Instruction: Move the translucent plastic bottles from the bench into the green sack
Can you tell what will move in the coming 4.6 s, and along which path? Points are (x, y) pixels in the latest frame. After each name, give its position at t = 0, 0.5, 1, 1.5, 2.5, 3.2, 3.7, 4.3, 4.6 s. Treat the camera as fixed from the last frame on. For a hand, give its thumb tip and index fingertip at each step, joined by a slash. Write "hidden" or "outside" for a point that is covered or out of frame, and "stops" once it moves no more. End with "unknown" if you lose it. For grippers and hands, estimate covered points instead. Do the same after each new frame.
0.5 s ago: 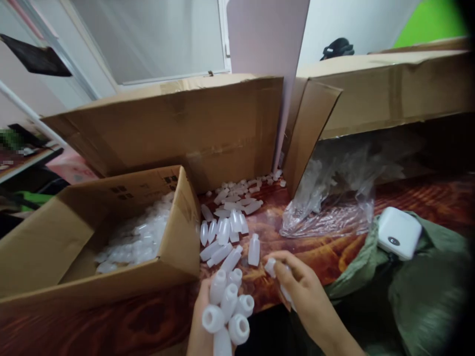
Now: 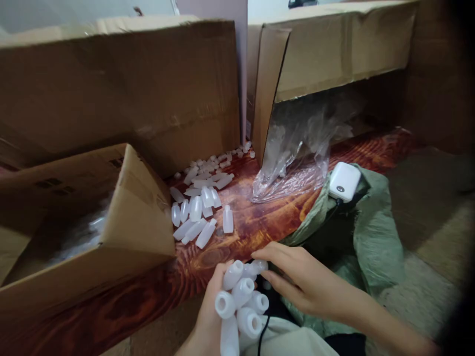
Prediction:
bunch of translucent plastic bottles: (241, 302) (270, 347) outside outside outside outside outside outside outside
left hand: (236, 262)/(238, 270) (266, 304)/(269, 323) (271, 309)/(273, 326) (271, 326)/(272, 336) (285, 330)/(284, 337) (273, 318)/(277, 325) (276, 314)/(282, 322) (305, 327)/(310, 333) (329, 335)/(333, 340)
right hand: (266, 272)/(252, 262) (298, 341)/(308, 355) outside/(301, 351) outside outside/(272, 333) outside outside outside outside

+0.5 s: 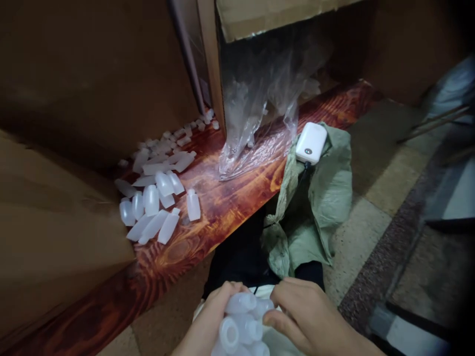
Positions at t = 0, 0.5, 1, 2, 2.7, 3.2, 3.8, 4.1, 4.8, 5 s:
bunch of translucent plastic bottles: (243, 324) (246, 337) (246, 352) (246, 355) (246, 341) (252, 337) (287, 336) (309, 330) (327, 317) (326, 318)
left hand: (240, 282)/(244, 298) (244, 287)/(248, 301) (244, 303)/(247, 310) (256, 306)/(257, 311) (247, 294)/(251, 298) (251, 288)/(257, 292) (277, 292)/(282, 294) (298, 293)/(301, 294) (313, 282)/(316, 286) (311, 284)/(315, 287)
right hand: (266, 319)/(279, 319) (277, 325)/(272, 317) (274, 334)/(274, 326) outside/(239, 322) outside (325, 312)/(315, 313) (330, 340)/(311, 327) (350, 332)/(325, 316) (365, 310)/(345, 309) (364, 310)/(348, 313)

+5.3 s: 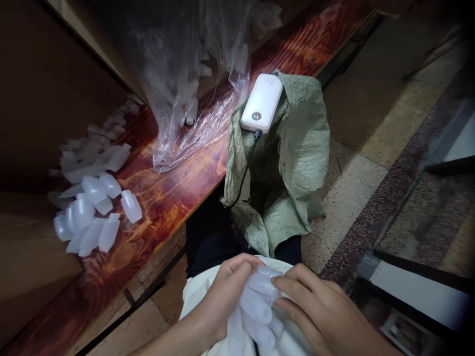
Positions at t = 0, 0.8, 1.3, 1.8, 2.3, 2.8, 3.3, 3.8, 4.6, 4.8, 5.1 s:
bunch of translucent plastic bottles: (257, 305) (249, 310) (248, 312) (234, 298) (210, 282) (193, 287) (207, 283) (215, 290) (209, 284) (202, 281) (200, 278)
left hand: (255, 266)/(262, 268) (248, 270)/(257, 270) (244, 272)/(253, 272) (230, 259)/(238, 260) (201, 250)/(211, 247) (188, 251)/(199, 246) (198, 247)/(209, 245) (209, 254)/(219, 250) (200, 249)/(212, 246) (192, 245)/(205, 240) (185, 241)/(200, 235)
right hand: (281, 301)/(270, 291) (273, 296)/(275, 302) (260, 300)/(260, 291) (284, 270)/(282, 269) (242, 264)/(239, 248) (218, 285)/(206, 274) (237, 284)/(222, 279) (227, 302)/(248, 290) (235, 284)/(238, 282) (227, 286)/(221, 273) (219, 282)/(216, 271)

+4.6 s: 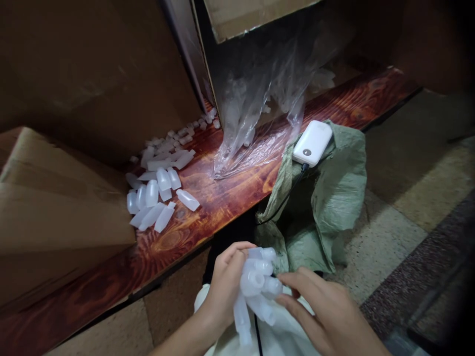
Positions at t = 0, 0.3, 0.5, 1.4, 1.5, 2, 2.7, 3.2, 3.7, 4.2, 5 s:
bunch of translucent plastic bottles: (255, 285) (250, 280) (253, 276) (236, 249) (233, 247) (228, 249) (201, 252) (197, 235) (224, 255) (258, 328) (250, 346)
left hand: (250, 251)/(255, 252) (245, 245)/(251, 245) (244, 239)/(250, 239) (226, 218)/(231, 215) (223, 218)/(228, 214) (216, 220)/(222, 218) (183, 222)/(198, 218) (185, 212)/(195, 209) (220, 224)/(227, 224) (267, 284)/(275, 291) (263, 316)/(277, 347)
right hand: (283, 291)/(282, 292) (277, 290)/(268, 278) (273, 283)/(268, 273) (271, 263)/(261, 250) (269, 261)/(256, 247) (264, 255)/(273, 264) (232, 241)/(236, 249) (214, 232)/(219, 212) (225, 229)/(219, 226) (278, 285)/(276, 300) (305, 185)/(306, 187)

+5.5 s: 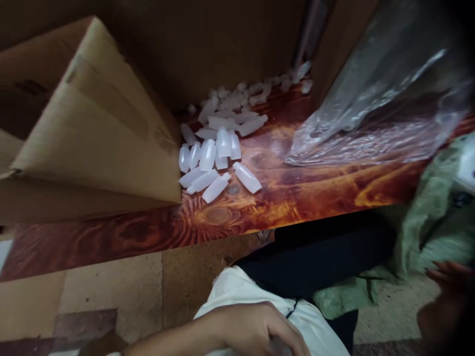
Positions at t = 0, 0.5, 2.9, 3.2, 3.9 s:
bunch of translucent plastic bottles: (278, 349) (255, 342) hidden hidden hidden
left hand: outside (269, 304)/(263, 325) (168, 245)/(183, 234) (160, 240)/(180, 233) (166, 243)/(182, 233)

